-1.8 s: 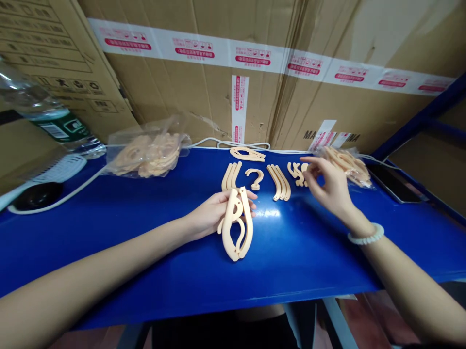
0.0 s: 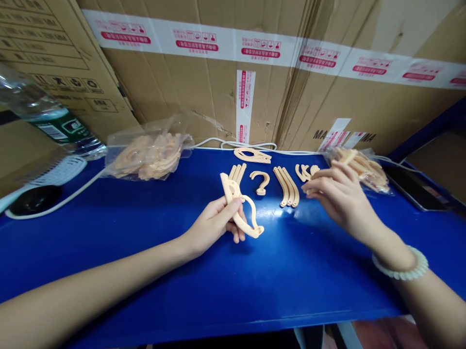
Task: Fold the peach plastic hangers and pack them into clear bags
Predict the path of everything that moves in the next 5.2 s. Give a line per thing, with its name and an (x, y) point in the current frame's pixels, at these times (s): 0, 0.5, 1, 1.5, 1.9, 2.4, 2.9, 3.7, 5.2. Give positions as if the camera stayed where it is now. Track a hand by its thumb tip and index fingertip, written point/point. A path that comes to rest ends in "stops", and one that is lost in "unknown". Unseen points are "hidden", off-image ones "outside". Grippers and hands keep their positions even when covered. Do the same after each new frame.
peach folding hanger: (240, 208) (241, 209) (239, 205) (250, 203) (249, 206) (251, 200) (255, 219) (255, 229) (243, 222)
curved peach hanger arm: (336, 167) (296, 184) (297, 187) (294, 184) stops
left hand: (247, 198)/(242, 217) (248, 197)/(244, 218) (247, 209)/(244, 206) (249, 211)/(254, 196) (247, 213)/(246, 204) (242, 210)/(243, 204) (247, 218)/(252, 214) (257, 231)/(245, 233) (245, 203)/(244, 200)
right hand: (308, 193)/(299, 193) (310, 198)/(297, 201) (311, 202)/(296, 204) (286, 230)/(257, 221) (283, 232)/(264, 224) (290, 213)/(281, 201) (274, 224)/(269, 232) (268, 235)/(277, 254) (322, 184)/(309, 187)

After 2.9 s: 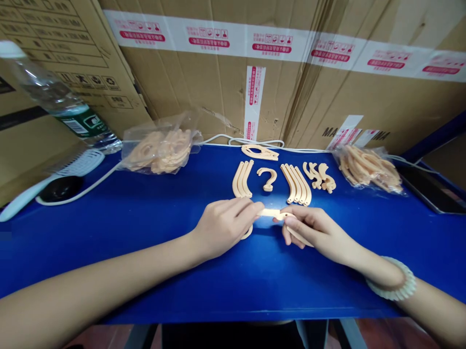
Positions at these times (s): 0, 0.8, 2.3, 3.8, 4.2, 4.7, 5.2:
peach folding hanger: (264, 213) (263, 224) (252, 216) (241, 212) (241, 209) (226, 189) (234, 178)
left hand: (255, 213)/(260, 209) (265, 225)/(253, 227) (255, 198)/(252, 195) (254, 219)/(250, 225) (253, 219)/(250, 226) (243, 203)/(245, 208) (223, 192)/(239, 197)
right hand: (282, 218)/(277, 227) (276, 229)/(284, 248) (331, 182)/(317, 185) (262, 226)/(264, 224) (260, 231)/(257, 224) (269, 213)/(267, 208) (273, 186)/(268, 183)

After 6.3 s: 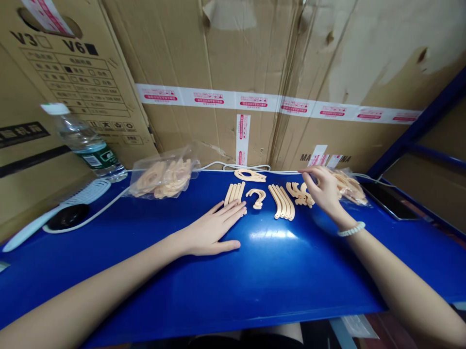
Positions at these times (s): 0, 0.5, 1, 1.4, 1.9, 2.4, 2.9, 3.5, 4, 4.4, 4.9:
peach folding hanger: (250, 175) (251, 175) (251, 173) (270, 179) (267, 233) (242, 202) (268, 222) (246, 253) (243, 256) (238, 241) (242, 241)
right hand: (304, 173)/(298, 174) (260, 178)/(260, 175) (257, 171)/(258, 170) (281, 170)/(282, 169) (274, 207)/(269, 206) (281, 209)/(283, 213) (276, 218)/(275, 215) (273, 230)/(267, 237) (275, 238)/(265, 244) (300, 188)/(295, 182) (319, 187)/(311, 184)

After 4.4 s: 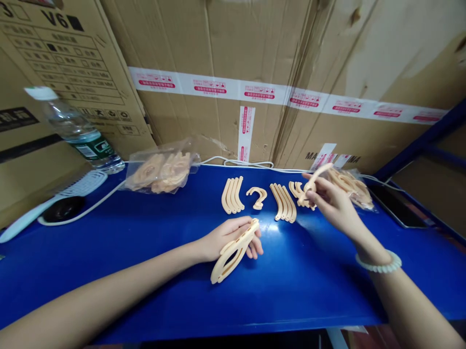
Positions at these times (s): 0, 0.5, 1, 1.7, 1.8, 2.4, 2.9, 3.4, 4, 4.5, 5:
peach folding hanger: (235, 251) (240, 249) (243, 243) (247, 246) (246, 245) (249, 225) (239, 222) (236, 219) (238, 218) (236, 212) (247, 214)
curved peach hanger arm: hidden hidden hidden hidden hidden (288, 216) (296, 225) (289, 214) (274, 198) (272, 195) (274, 199)
left hand: (256, 224)/(258, 237) (256, 217)/(256, 228) (254, 214)/(256, 218) (255, 214)/(258, 217) (255, 214)/(259, 218) (246, 216)/(249, 215) (251, 221)/(249, 222) (243, 210)/(244, 217) (242, 210)/(243, 216) (242, 217)/(243, 205) (245, 224)/(245, 212)
right hand: (306, 192)/(300, 184) (325, 189)/(317, 185) (319, 189)/(312, 185) (260, 257)/(254, 258) (257, 264)/(253, 266) (264, 234)/(266, 240) (267, 237)/(266, 243) (275, 222)/(269, 220) (274, 216)/(267, 217) (273, 215)/(269, 211) (263, 240)/(248, 229)

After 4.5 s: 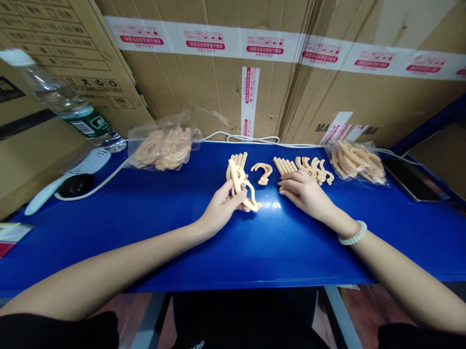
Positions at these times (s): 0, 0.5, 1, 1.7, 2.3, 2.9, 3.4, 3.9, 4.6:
peach folding hanger: (242, 187) (254, 188) (251, 183) (255, 193) (255, 207) (239, 206) (241, 207) (244, 196) (251, 198)
left hand: (249, 191)/(250, 180) (252, 198)/(252, 186) (250, 193)/(244, 187) (249, 195)/(255, 189) (259, 206)/(249, 212) (249, 193)/(249, 201) (249, 189)/(249, 187) (245, 179)/(241, 178) (242, 187)/(232, 160)
right hand: (281, 190)/(276, 186) (270, 213)/(255, 202) (272, 215)/(261, 196) (277, 193)/(274, 183) (267, 209)/(275, 224) (276, 204)/(270, 203) (332, 157)/(325, 159) (336, 173)/(319, 167) (270, 215)/(265, 210)

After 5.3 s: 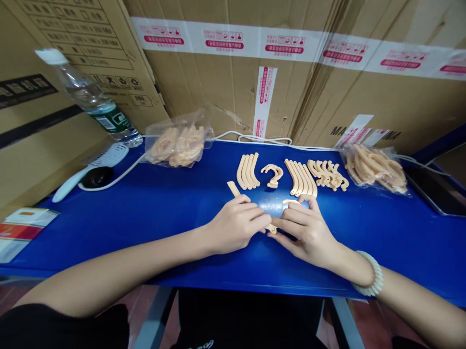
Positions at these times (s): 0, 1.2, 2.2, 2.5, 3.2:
peach folding hanger: (249, 209) (234, 173) hidden hidden hidden
row of peach hanger arms: (248, 172) (248, 172) (247, 163) (248, 159) (249, 159)
row of peach hanger arms: (301, 178) (301, 178) (304, 166) (304, 168) (302, 170)
pile of small peach clips: (328, 174) (328, 174) (328, 174) (330, 166) (331, 164)
left hand: (268, 223)/(260, 227) (244, 187)/(241, 186) (260, 211)/(263, 178) (258, 204)/(263, 172) (279, 197)/(288, 179)
right hand: (273, 228)/(269, 225) (290, 195)/(282, 191) (285, 201)/(287, 172) (308, 183)/(306, 159) (333, 170)/(330, 155)

